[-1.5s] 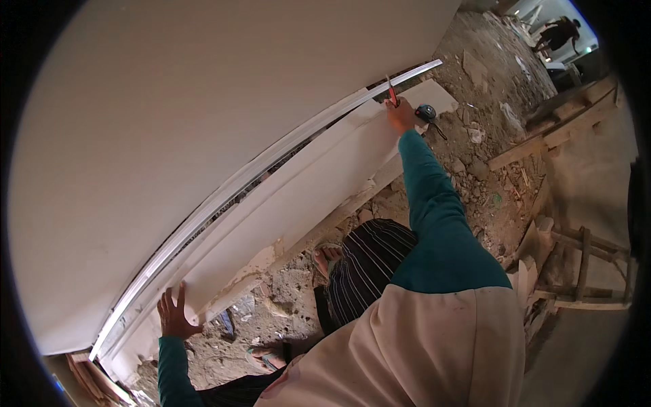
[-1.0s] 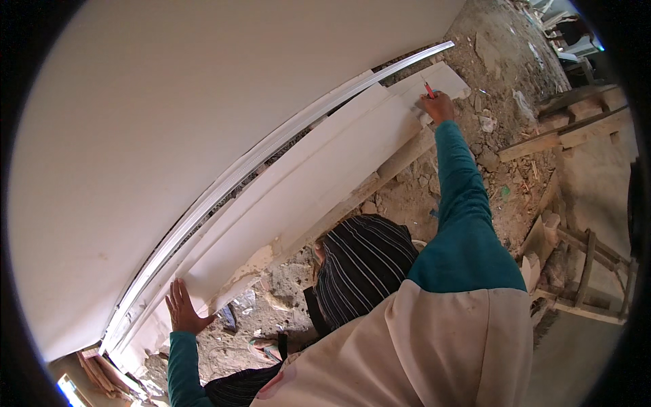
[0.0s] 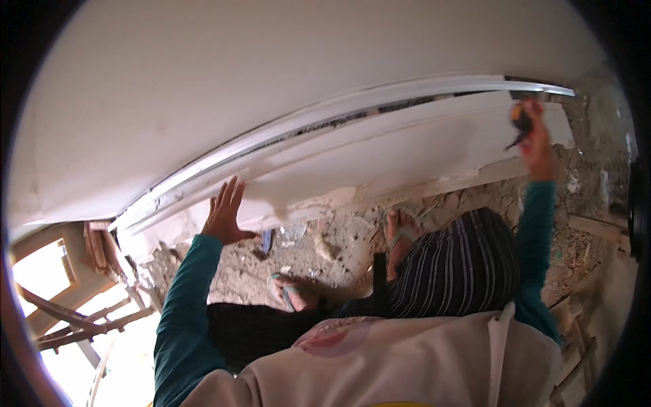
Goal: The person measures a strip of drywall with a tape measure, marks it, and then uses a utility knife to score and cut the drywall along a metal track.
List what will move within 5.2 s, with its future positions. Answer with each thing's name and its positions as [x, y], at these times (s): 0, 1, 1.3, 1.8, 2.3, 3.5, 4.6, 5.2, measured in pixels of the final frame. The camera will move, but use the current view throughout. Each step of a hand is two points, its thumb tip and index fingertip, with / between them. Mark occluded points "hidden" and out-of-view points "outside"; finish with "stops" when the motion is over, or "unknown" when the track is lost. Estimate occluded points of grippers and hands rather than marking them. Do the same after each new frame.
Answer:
black and blue tape measure: [521, 118] [482, 167] [484, 164] [480, 158] [374, 169] [471, 148] [517, 174] [513, 166]
red utility knife: [535, 106] [500, 162] [499, 159] [497, 155] [403, 156] [489, 154] [520, 173] [517, 167]
left hand: [256, 240]/[241, 182] [253, 235]/[242, 178] [251, 234]/[240, 177] [258, 228]/[241, 172] [374, 191]/[361, 145] [462, 133]/[454, 133] [504, 106]/[497, 104] [511, 128]/[502, 106]
right hand: [534, 109]/[522, 103] [488, 153]/[483, 162] [492, 152]/[485, 157] [483, 153]/[479, 152] [378, 169]/[381, 155] [472, 159]/[469, 137] [508, 173]/[525, 169] [502, 163]/[519, 168]

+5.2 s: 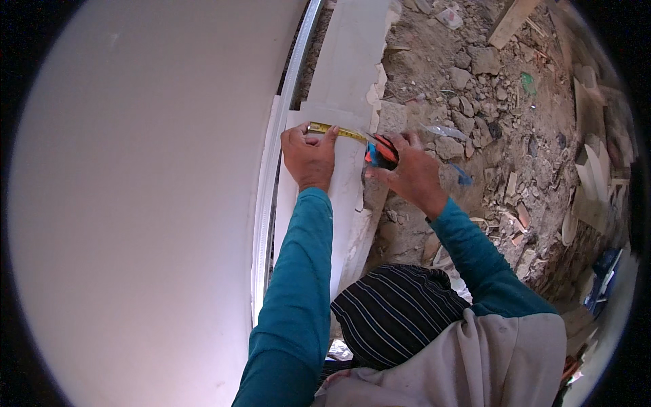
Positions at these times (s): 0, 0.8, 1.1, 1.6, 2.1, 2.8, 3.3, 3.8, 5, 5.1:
black and blue tape measure: [381, 154] [382, 155] [383, 155] [383, 155] [383, 155] [385, 154] [388, 149] [384, 154] [313, 241] [300, 257]
red utility knife: [386, 146] [356, 211] [357, 209] [354, 207] [355, 207] [352, 202] [353, 188] [368, 222] [326, 229] [308, 246]
left hand: [338, 129]/[309, 126] [337, 129]/[309, 127] [337, 130]/[308, 128] [337, 130]/[308, 128] [338, 130]/[308, 128] [337, 129]/[311, 128] [329, 127]/[312, 131] [329, 128]/[311, 132] [309, 256]/[327, 237] [310, 265]/[316, 247]
right hand: [370, 172]/[389, 138] [343, 158]/[347, 161] [347, 158]/[351, 160] [346, 159]/[348, 166] [345, 155]/[349, 161] [342, 161]/[346, 166] [340, 168]/[346, 165] [351, 188]/[353, 181] [319, 267]/[315, 236] [305, 281]/[300, 254]

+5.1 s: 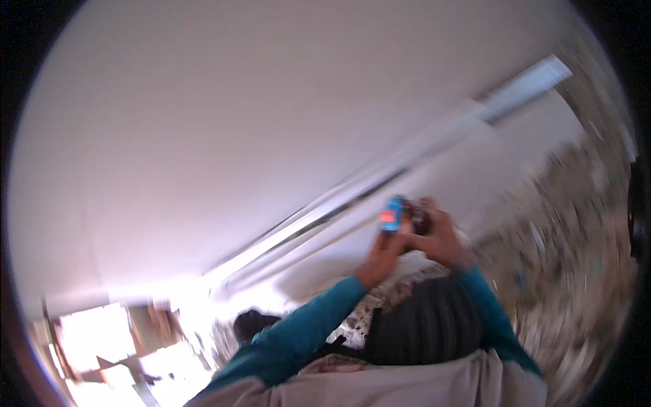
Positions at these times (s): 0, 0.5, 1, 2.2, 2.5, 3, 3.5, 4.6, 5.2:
black and blue tape measure: [400, 216] [280, 240] [247, 294] [235, 344] [224, 330] [226, 323] stops
red utility knife: [422, 214] [295, 213] [247, 266] [205, 310] [206, 301] [212, 294] [209, 298] [215, 310] [214, 309]
left hand: [401, 229]/[406, 220] [293, 250]/[273, 223] [254, 311]/[239, 286] [232, 342]/[237, 336] [220, 328]/[226, 327] [220, 324]/[228, 323] stops
right hand: [398, 236]/[404, 213] [289, 224]/[280, 219] [251, 284]/[250, 275] [199, 316]/[199, 313] [199, 307]/[198, 304] [203, 302]/[203, 297] [203, 307]/[202, 301] [211, 318]/[214, 315] [213, 316]/[214, 311]

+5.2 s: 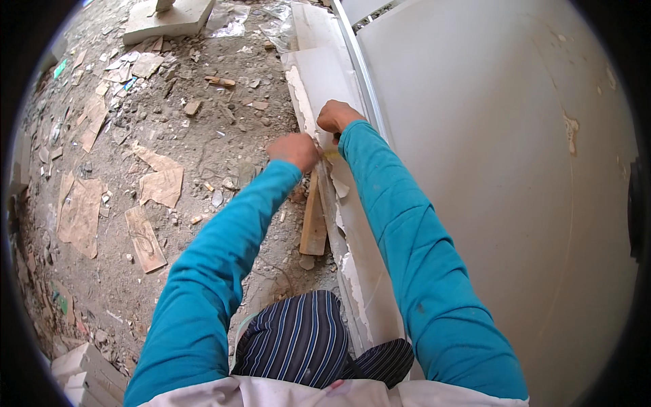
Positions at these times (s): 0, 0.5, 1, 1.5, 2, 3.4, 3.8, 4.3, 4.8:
black and blue tape measure: [313, 155] [347, 235] [349, 238] [355, 243] [347, 237] hidden hidden hidden hidden
red utility knife: [336, 137] [348, 153] [362, 172] [377, 192] [438, 317] [393, 359] [388, 363] [396, 353] hidden
white drywall strip with torn edge: [366, 249] [366, 249] [366, 249] [366, 249] [366, 249] [366, 249] [357, 299] [358, 283] [344, 268]
left hand: [320, 153]/[305, 152] [363, 254]/[363, 250] [364, 254]/[366, 248] [363, 253]/[360, 248] [354, 253]/[353, 244] [319, 210]/[369, 209] [325, 215]/[373, 209] [334, 204]/[374, 200] [343, 218]/[383, 208]
right hand: [325, 123]/[326, 123] [322, 128]/[323, 128] [319, 128]/[319, 128] [353, 156]/[356, 159] [425, 324]/[433, 312] [362, 361]/[396, 334] [358, 364]/[393, 334] [368, 355]/[397, 325] [396, 341]/[409, 324]

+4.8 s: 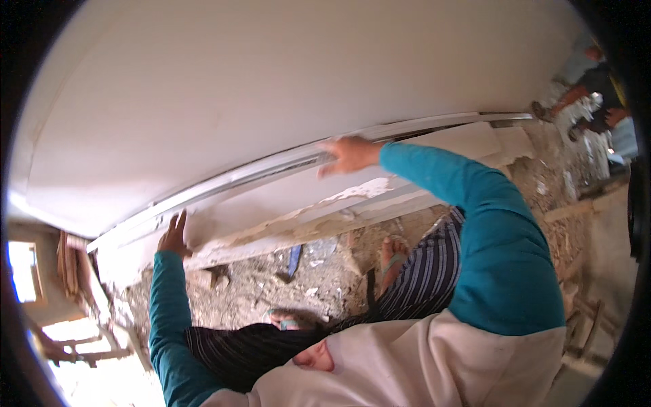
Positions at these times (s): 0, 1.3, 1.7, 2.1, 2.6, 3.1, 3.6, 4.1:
red utility knife: hidden [371, 126] [393, 151] [393, 156] [403, 173] [399, 162] [421, 180] [420, 183]
long silver metal track: [275, 166] [233, 183] [245, 202] [264, 200] [302, 200] [305, 196] [321, 188] [318, 193]
white drywall strip with torn edge: [283, 198] [297, 205] stops
left hand: [189, 254]/[180, 214] [166, 210]/[168, 191] [198, 237]/[192, 219] [198, 236]/[193, 223] [189, 245]/[184, 230] [189, 243]/[184, 228] [184, 249]/[179, 234] [181, 252]/[175, 237]
right hand: [327, 179]/[322, 143] [371, 142]/[367, 129] [392, 163]/[387, 151] [394, 167]/[391, 155] [370, 180]/[367, 169] [368, 175]/[367, 167] [385, 176]/[388, 163] [385, 180]/[387, 167]

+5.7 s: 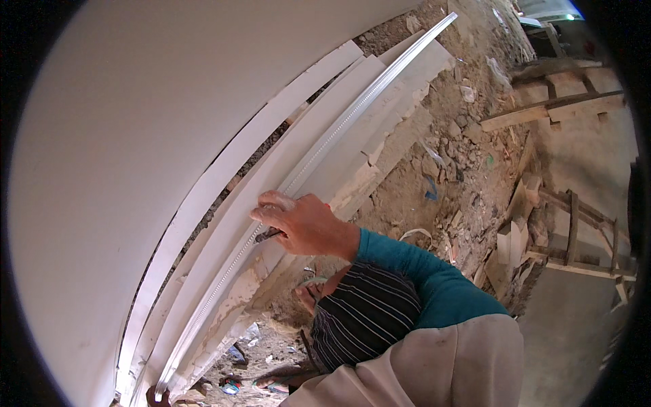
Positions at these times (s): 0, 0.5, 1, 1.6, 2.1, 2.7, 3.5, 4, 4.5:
red utility knife: [280, 230] [280, 232] [272, 229] [274, 230] [274, 233] [396, 122] [398, 85] stops
long silver metal track: [229, 269] [230, 269] [220, 271] [220, 271] [220, 271] [230, 238] [193, 299] [185, 298] [186, 300]
left hand: [161, 390]/[154, 385] [160, 387]/[153, 381] [162, 384]/[154, 378] [164, 385]/[155, 379] [163, 389]/[152, 383] [159, 389]/[152, 384] [169, 380]/[153, 371] stops
right hand: [275, 237]/[255, 213] [275, 241]/[257, 215] [267, 236]/[253, 216] [268, 237]/[253, 213] [271, 240]/[253, 215] [396, 81]/[395, 89] [383, 67]/[381, 57] [389, 72]/[389, 66] [383, 61]/[382, 48]

